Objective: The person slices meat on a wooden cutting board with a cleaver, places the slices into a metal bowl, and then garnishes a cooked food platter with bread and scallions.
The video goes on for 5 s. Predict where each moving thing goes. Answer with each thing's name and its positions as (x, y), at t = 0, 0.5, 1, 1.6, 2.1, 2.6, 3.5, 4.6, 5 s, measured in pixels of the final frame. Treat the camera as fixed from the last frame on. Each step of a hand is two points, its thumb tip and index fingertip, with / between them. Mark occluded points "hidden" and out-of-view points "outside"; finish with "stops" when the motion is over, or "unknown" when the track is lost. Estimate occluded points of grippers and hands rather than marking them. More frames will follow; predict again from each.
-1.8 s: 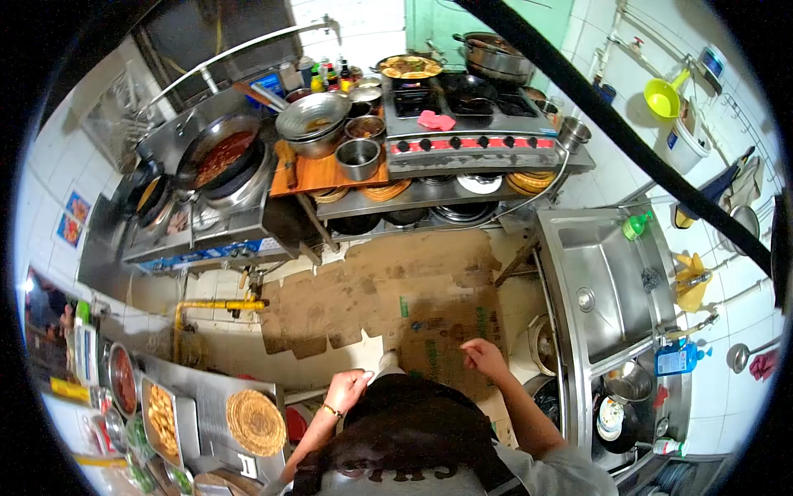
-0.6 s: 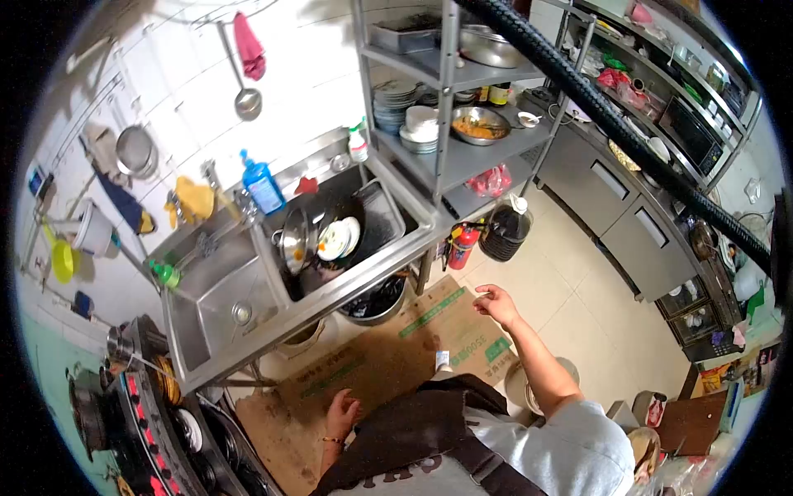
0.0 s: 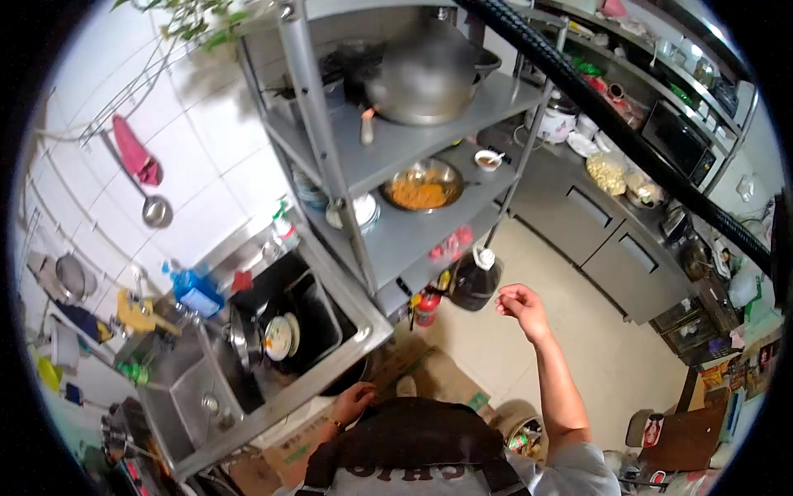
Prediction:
stainless steel mixing bowl: (240, 339) (240, 339) (240, 339) (240, 339) (240, 339) (238, 346) (224, 369) outside outside
left hand: (372, 394)/(372, 386) (369, 348)/(369, 349) (460, 407)/(453, 407) (483, 448)/(478, 447) (464, 469)/(461, 468) (447, 476)/(443, 476) outside outside outside
right hand: (505, 295)/(501, 289) (515, 174)/(510, 168) (478, 57)/(476, 54) (487, 151)/(478, 143) (314, 346)/(293, 337) (251, 341)/(246, 335) (253, 338)/(244, 337) (245, 474)/(242, 473) outside

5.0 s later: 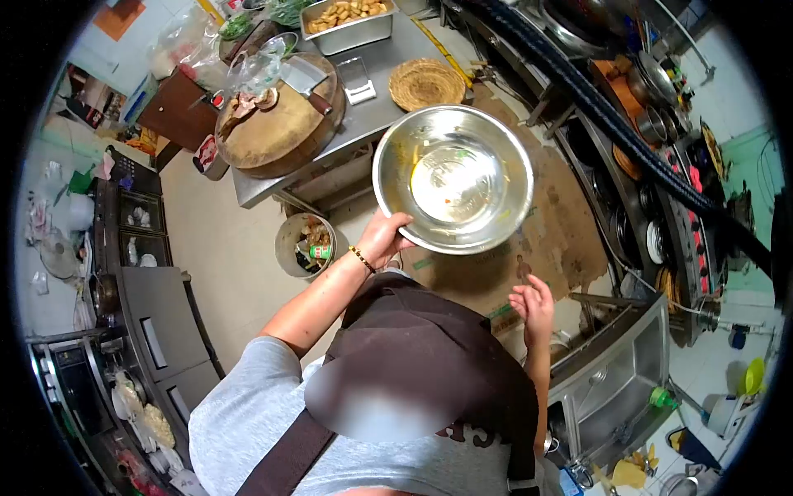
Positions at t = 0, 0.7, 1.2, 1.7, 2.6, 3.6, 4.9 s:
stainless steel mixing bowl: (452, 180) (374, 113) (419, 88) (418, 74) stops
round woven straw tray: (426, 84) (421, 73) (453, 37) (411, 11) (271, 39) (266, 43) (266, 43)
cleaver with wooden handle: (305, 81) (305, 81) (305, 81) (305, 81) (305, 81) (307, 88) (269, 101)
small chunk of cured meat: (266, 98) (266, 98) (266, 98) (266, 98) (266, 98) (266, 98) (272, 129)
left hand: (410, 217)/(412, 204) (346, 146)/(347, 142) (401, 116)/(395, 116) (407, 95)/(400, 104) (245, 136)/(242, 133) (269, 107)/(265, 96) (272, 135)/(270, 123)
right hand: (529, 287)/(531, 275) (451, 99)/(447, 101) (490, 47)/(488, 49) (455, 21)/(452, 22) (307, 42)/(306, 45) (330, 101)/(332, 95) (292, 104)/(294, 99)

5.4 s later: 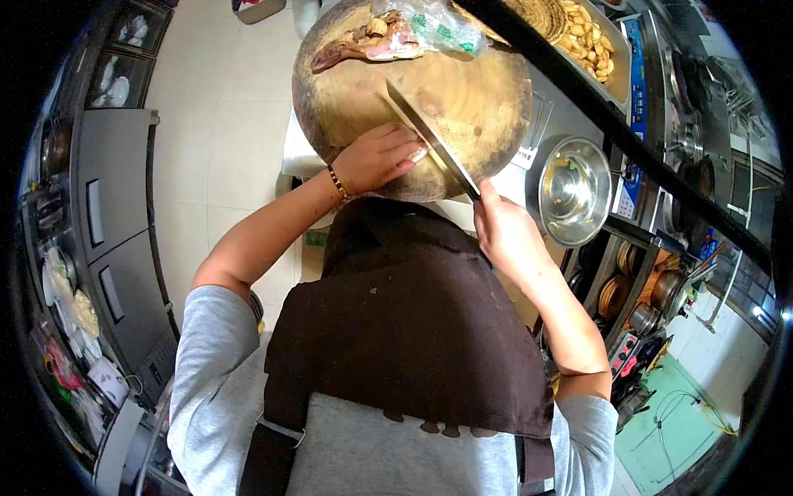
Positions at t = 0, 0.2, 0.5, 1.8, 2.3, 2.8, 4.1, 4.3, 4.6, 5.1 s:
cleaver with wooden handle: (431, 139) (428, 142) (421, 134) (407, 124) (406, 125) (405, 126) (397, 120) (396, 124) (390, 118) (385, 118)
small chunk of cured meat: (415, 154) (415, 155) (413, 154) (410, 149) (411, 152) (411, 153) (403, 157) stops
left hand: (407, 165)/(421, 147) (407, 165)/(419, 147) (407, 165)/(417, 147) (410, 164)/(419, 147) (406, 167)/(410, 148) (404, 168)/(406, 150) (397, 171)/(399, 157) (397, 170)/(398, 156) (393, 171)/(395, 157) (393, 170)/(392, 158)
right hand: (481, 212)/(483, 189) (483, 215)/(482, 193) (466, 199)/(473, 189) (451, 190)/(455, 180) (448, 186)/(454, 175) (447, 185)/(453, 175) (442, 180)/(449, 168) (435, 186)/(442, 175) (437, 175)/(444, 163) (430, 174)/(437, 161)

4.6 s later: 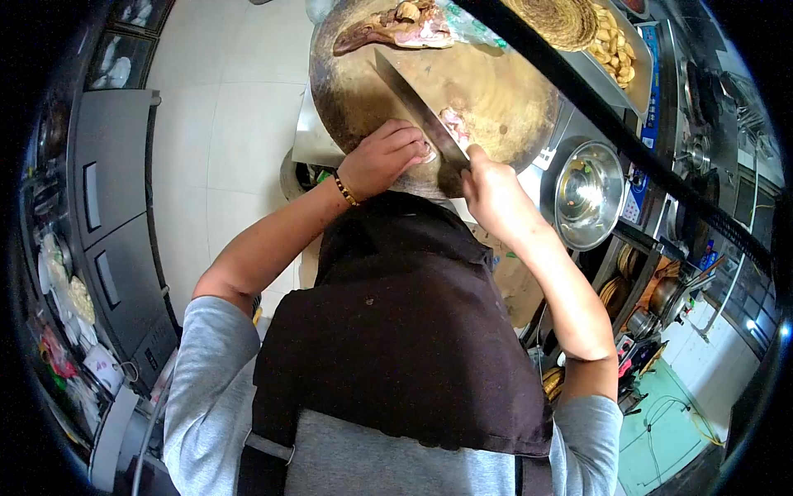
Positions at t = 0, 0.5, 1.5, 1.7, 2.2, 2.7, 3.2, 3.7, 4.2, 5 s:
cleaver with wooden handle: (421, 110) (414, 109) (402, 112) (409, 113) (399, 111) (396, 109) (386, 109) (385, 112) (377, 112) (389, 128)
small chunk of cured meat: (426, 154) (423, 153) (414, 151) (411, 152) (408, 151) (402, 152) (402, 152) (402, 152) (397, 153) (393, 157)
left hand: (417, 165)/(420, 151) (416, 164)/(416, 151) (409, 163)/(406, 154) (408, 167)/(405, 158) (406, 166)/(402, 156) (396, 164)/(398, 155) (392, 166)/(396, 158) (392, 166)/(394, 158) (386, 166)/(390, 158) (382, 170)/(387, 162)
right hand: (467, 175)/(474, 162) (459, 172)/(466, 159) (444, 176)/(448, 155) (458, 179)/(462, 159) (449, 172)/(451, 146) (441, 169)/(445, 141) (433, 167)/(435, 146) (432, 170)/(434, 149) (427, 171)/(428, 149) (438, 188)/(437, 161)

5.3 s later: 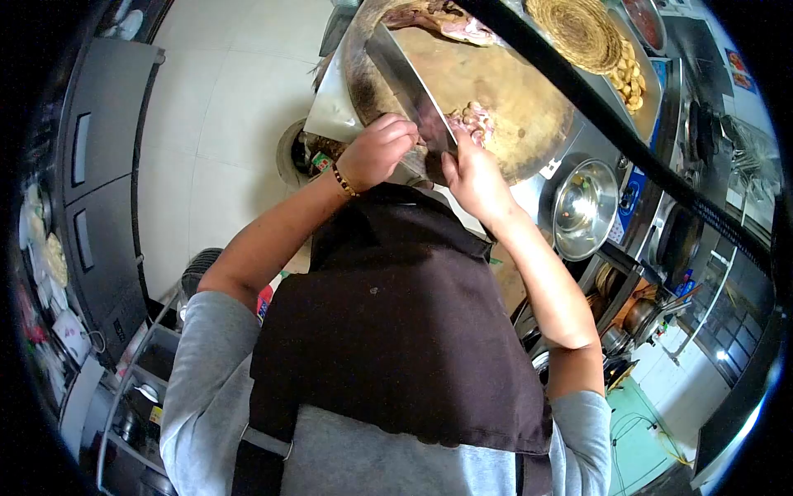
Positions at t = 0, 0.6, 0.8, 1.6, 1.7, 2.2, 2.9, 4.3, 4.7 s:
cleaver with wooden handle: (410, 89) (405, 84) (413, 90) (413, 88) (447, 86) (511, 102) (463, 160) (531, 139) (527, 129)
long bony piece of cured meat: (440, 21) (440, 21) (440, 21) (440, 21) (440, 21) (440, 21) (440, 21) (454, 20) (456, 57)
pile of meat slices: (473, 123) (473, 123) (473, 123) (473, 123) (473, 123) (462, 142) (445, 119) (581, 193) (581, 193)
left hand: (406, 152)/(411, 144) (406, 150)/(409, 144) (407, 149)/(408, 144) (413, 144)/(415, 140) (419, 137)/(421, 132) (483, 89)/(494, 102) (485, 157)/(495, 119) (462, 51)/(454, 3) (457, 71)/(455, 36)
right hand: (447, 155)/(451, 135) (441, 149)/(444, 126) (451, 156)/(452, 133) (446, 150)/(451, 124) (462, 156)/(465, 140) (509, 157)/(508, 162) (461, 202)/(458, 201) (530, 205)/(527, 196) (518, 188)/(518, 178)

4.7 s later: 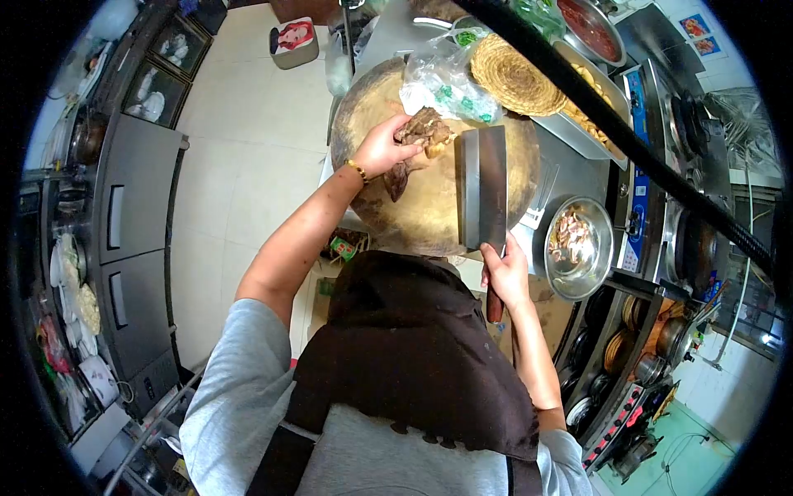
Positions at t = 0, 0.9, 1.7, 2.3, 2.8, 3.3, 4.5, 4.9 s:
cleaver with wooden handle: (484, 190) (440, 168) (409, 149) (453, 138) (464, 189) stops
long bony piece of cured meat: (413, 143) (392, 186) (390, 165) (400, 169) (397, 187) stops
fatty block of cured meat: hidden hidden (426, 152) (451, 141) (471, 133) stops
left hand: (419, 154)/(413, 123) (415, 190)/(421, 172) (401, 188)/(394, 161) (410, 178)/(403, 153) (388, 143)/(390, 137) (401, 159)/(400, 146) (392, 158)/(392, 140) (405, 142)/(405, 121)
right hand: (485, 245)/(486, 235) (480, 226)/(487, 218) (447, 199)/(453, 188) (477, 193)/(481, 179) (482, 244)/(488, 235) stops

